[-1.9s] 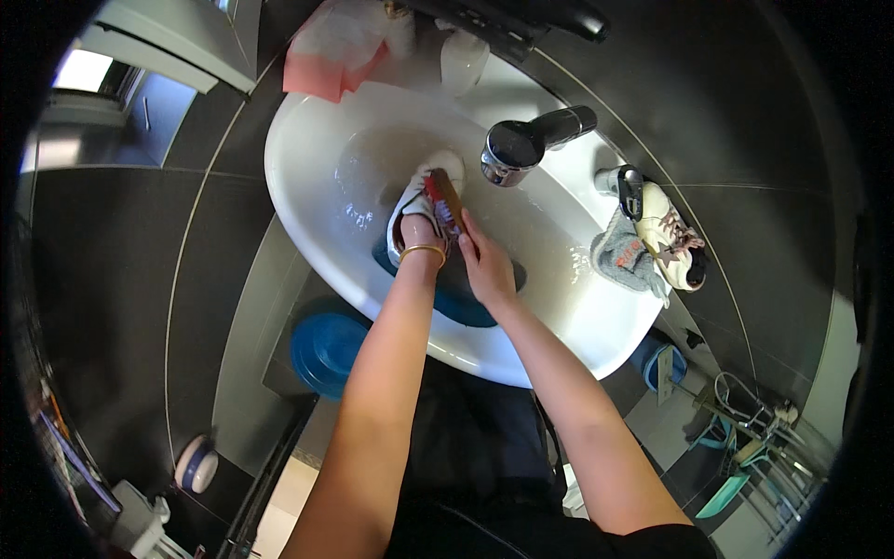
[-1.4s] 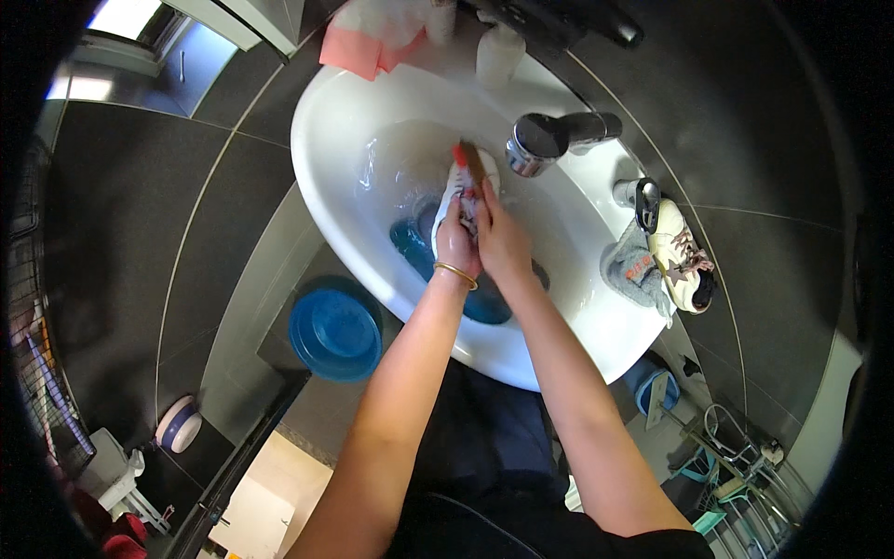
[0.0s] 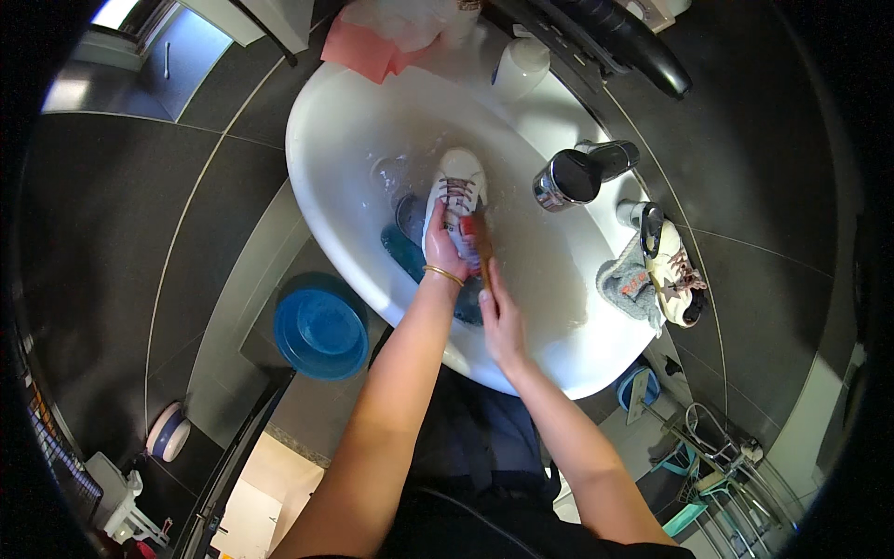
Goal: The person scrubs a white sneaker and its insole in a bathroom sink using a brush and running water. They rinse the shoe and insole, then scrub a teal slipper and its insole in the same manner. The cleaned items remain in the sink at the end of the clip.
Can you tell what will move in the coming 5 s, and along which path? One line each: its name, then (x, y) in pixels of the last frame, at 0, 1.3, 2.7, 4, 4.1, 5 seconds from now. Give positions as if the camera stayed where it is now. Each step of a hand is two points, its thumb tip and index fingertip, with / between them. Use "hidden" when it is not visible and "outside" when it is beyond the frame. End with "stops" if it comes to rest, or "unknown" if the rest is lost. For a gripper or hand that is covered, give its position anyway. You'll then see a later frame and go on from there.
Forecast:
white sneaker with brown sole: (455, 203) (466, 241) (469, 225) (477, 215) (489, 211) (481, 197)
wooden scrub brush with red bristles: (479, 249) (501, 183) (485, 187) (499, 230) (501, 220) (493, 223)
left hand: (443, 201)/(468, 193) (489, 275)/(489, 239) (465, 253)/(474, 228) (482, 249)/(486, 256) (489, 244)/(496, 253) (474, 209)/(482, 221)
right hand: (490, 278)/(499, 247) (489, 232)/(508, 193) (496, 237)/(500, 203) (510, 273)/(523, 242) (507, 261)/(513, 237) (503, 256)/(506, 233)

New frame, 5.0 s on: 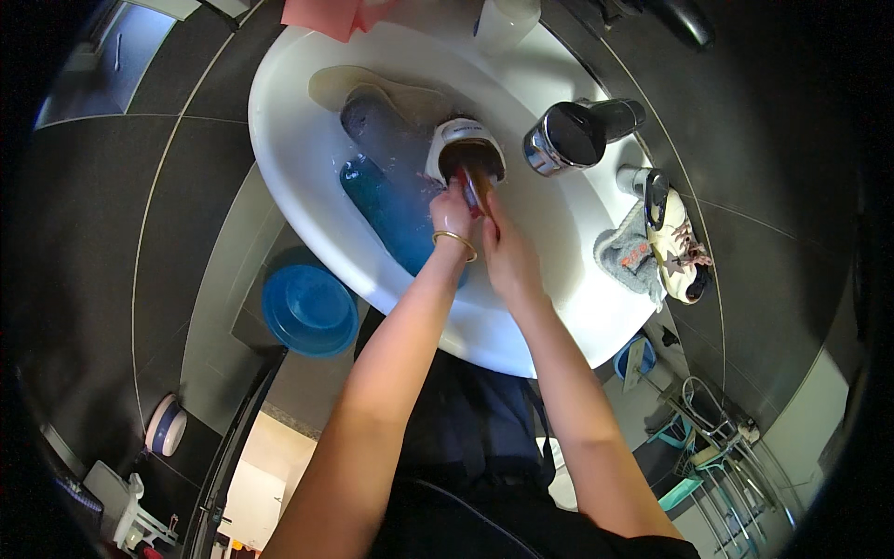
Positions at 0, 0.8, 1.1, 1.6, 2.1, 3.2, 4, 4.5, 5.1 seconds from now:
white sneaker with brown sole: (465, 161) (458, 163) (450, 163) (452, 166) (448, 153) (468, 180) (499, 192) (488, 193) (478, 206)
wooden scrub brush with red bristles: (478, 189) (471, 215) (467, 212) (479, 174) (522, 214) (466, 215) (476, 194) (480, 257) (507, 223)
left hand: (457, 173)/(467, 185) (455, 180)/(479, 186) (447, 185)/(466, 195) (456, 187)/(477, 200) (469, 177)/(457, 172) (445, 161)/(462, 166) (456, 178)/(476, 180) (456, 160)/(477, 166) (485, 202)/(496, 202)
right hand: (490, 225)/(493, 199) (483, 245)/(487, 219) (484, 237)/(487, 208) (490, 218)/(495, 191) (520, 250)/(533, 223) (466, 254)/(479, 226) (472, 238)/(488, 215) (483, 292)/(499, 268) (493, 266)/(515, 242)

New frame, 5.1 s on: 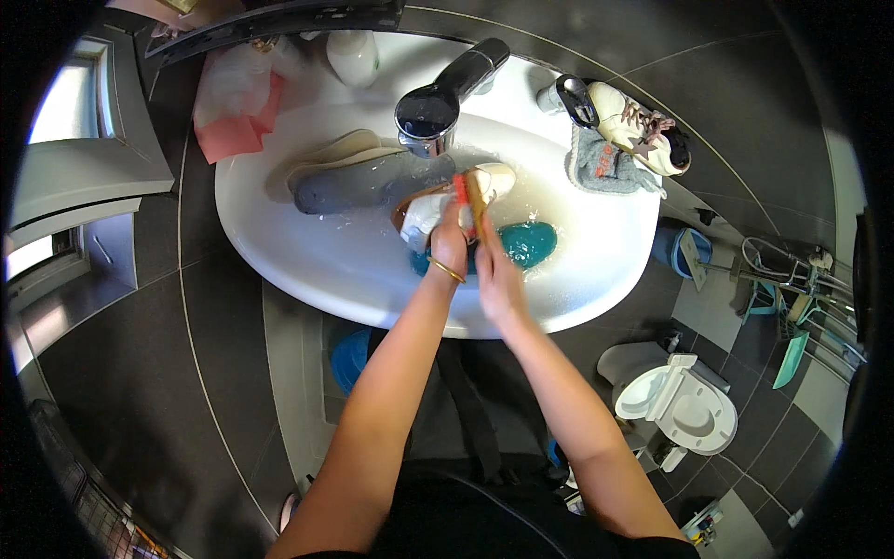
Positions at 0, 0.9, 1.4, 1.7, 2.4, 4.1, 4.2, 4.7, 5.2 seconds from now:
white sneaker with brown sole: (450, 204) (441, 195) (429, 193) (400, 184) (413, 199) (432, 231) (444, 222) (435, 195) (425, 194)
wooden scrub brush with red bristles: (474, 204) (497, 181) (448, 206) (416, 217) (421, 213) (408, 177) (473, 177) (445, 206) (427, 200)
left hand: (451, 198)/(464, 192) (450, 205)/(453, 195) (423, 186)/(440, 181) (395, 195)/(411, 183) (365, 207)/(414, 186) (440, 232)/(443, 226) (462, 234)/(456, 231) (426, 209)/(446, 204) (405, 208)/(431, 194)
right hand: (483, 246)/(492, 216) (498, 222)/(511, 186) (464, 243)/(470, 206) (437, 249)/(437, 213) (444, 245)/(442, 208) (432, 200)/(422, 172) (486, 205)/(482, 175) (461, 247)/(464, 211) (443, 235)/(445, 201)

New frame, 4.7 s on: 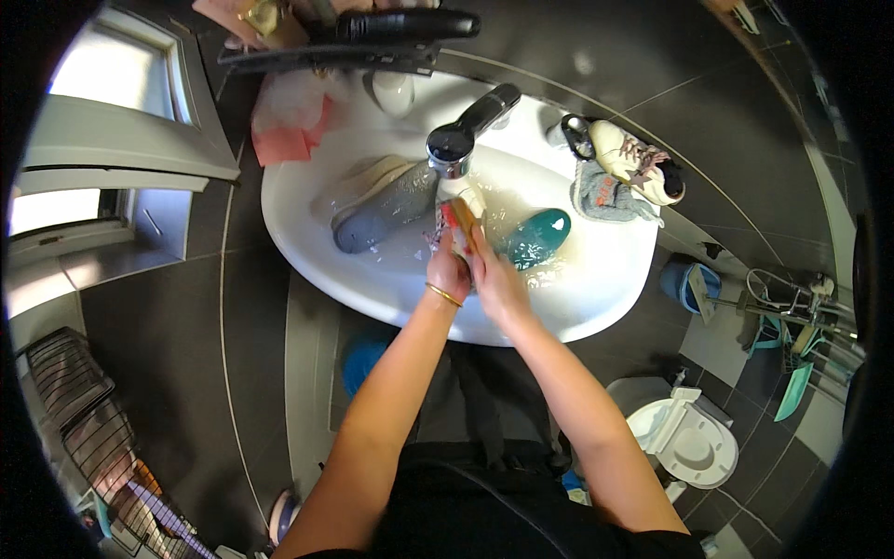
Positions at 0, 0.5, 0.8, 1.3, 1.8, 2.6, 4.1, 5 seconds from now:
white sneaker with brown sole: (455, 217) (446, 214) (464, 221) (471, 240) (489, 229) (496, 233) (487, 241) (480, 267)
wooden scrub brush with red bristles: (462, 225) (448, 218) (459, 209) (496, 232) (469, 223) (472, 241) (529, 206) (453, 220)
left hand: (446, 228)/(464, 225) (428, 225)/(451, 215) (441, 232)/(464, 218) (469, 228)/(472, 242) (463, 220)/(469, 227) (462, 224)/(473, 231) (480, 230)/(478, 227) (441, 221)/(454, 230)
right hand: (474, 262)/(478, 231) (459, 249)/(462, 220) (469, 244)/(471, 219) (514, 246)/(512, 222) (482, 248)/(482, 224) (480, 257)/(483, 233) (524, 253)/(538, 202) (466, 238)/(467, 216)

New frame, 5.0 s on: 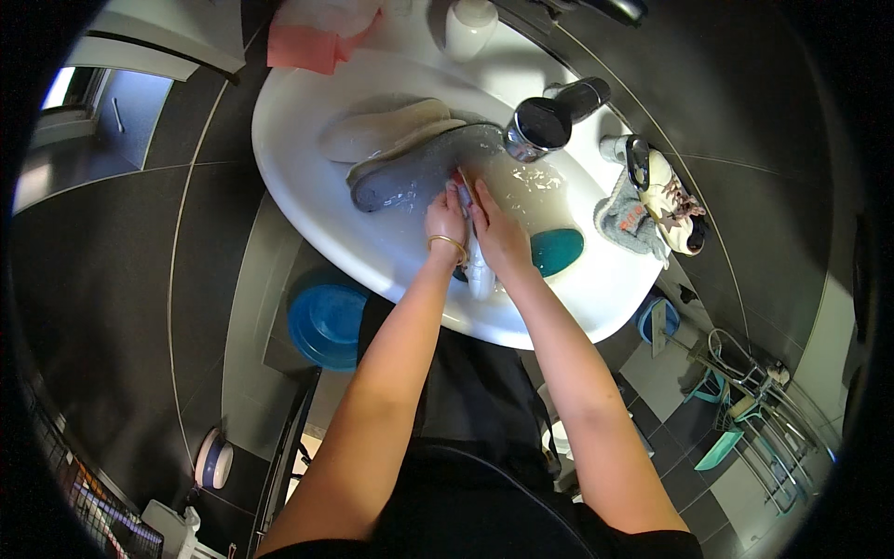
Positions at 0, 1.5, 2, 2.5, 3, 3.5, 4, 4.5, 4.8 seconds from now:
white sneaker with brown sole: (475, 245) (522, 219) (510, 218) (492, 222) (495, 210) (480, 210) (484, 216) (483, 201) (488, 197)
wooden scrub brush with red bristles: (468, 190) (576, 215) (561, 203) (545, 236) (511, 222) (492, 264) (519, 234) (507, 189) (507, 188)
left hand: (449, 185)/(458, 197) (524, 191)/(521, 210) (532, 193)/(540, 208) (524, 209)/(529, 217) (499, 242)/(491, 233) (466, 239)/(461, 222) (466, 233)/(472, 218) (477, 236)/(476, 241) (483, 227)/(457, 224)
right hand: (478, 215)/(484, 191) (575, 252)/(583, 224) (554, 241)/(571, 211) (546, 266)/(555, 239) (516, 253)/(522, 229) (502, 276)/(504, 247) (504, 231)/(502, 235) (486, 231)/(517, 213) (491, 228)/(518, 210)

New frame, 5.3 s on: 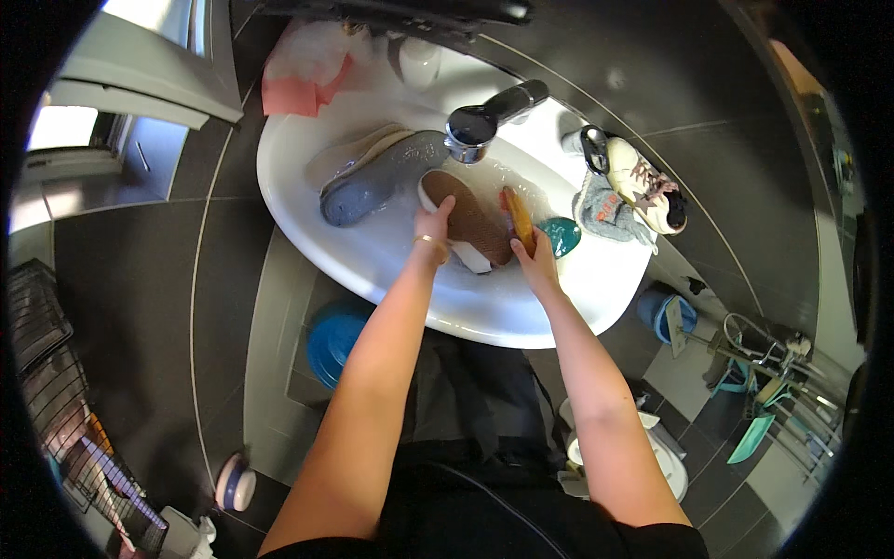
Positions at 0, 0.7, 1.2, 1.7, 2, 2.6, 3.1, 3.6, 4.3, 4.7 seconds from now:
white sneaker with brown sole: (464, 219) (477, 229) (487, 243) (480, 240) (485, 246) (461, 223) (559, 267) (663, 194) stops
wooden scrub brush with red bristles: (518, 221) (537, 227) (537, 227) (537, 227) (537, 227) (537, 227) (537, 227) (537, 227) (537, 227) (500, 226)
gray insole: (383, 177) (383, 177) (383, 177) (383, 177) (383, 177) (383, 177) (383, 177) (383, 177) (415, 185) (430, 196)
left hand: (457, 195)/(444, 198) (424, 222)/(432, 206) (462, 254)/(453, 216) (483, 268)/(478, 226) (482, 282)/(511, 248) (446, 243)/(438, 210) (509, 249)/(503, 232) (618, 222)/(592, 189) (423, 213)/(417, 183) (407, 207)/(393, 179)
right hand: (517, 241)/(536, 226) (564, 229)/(534, 211) (545, 223)/(518, 212) (512, 207)/(494, 198) (501, 202)/(486, 193) (521, 210)/(494, 204) (615, 273)/(605, 253) (684, 204)/(687, 213) (607, 260)/(617, 235) (497, 254)/(505, 215)

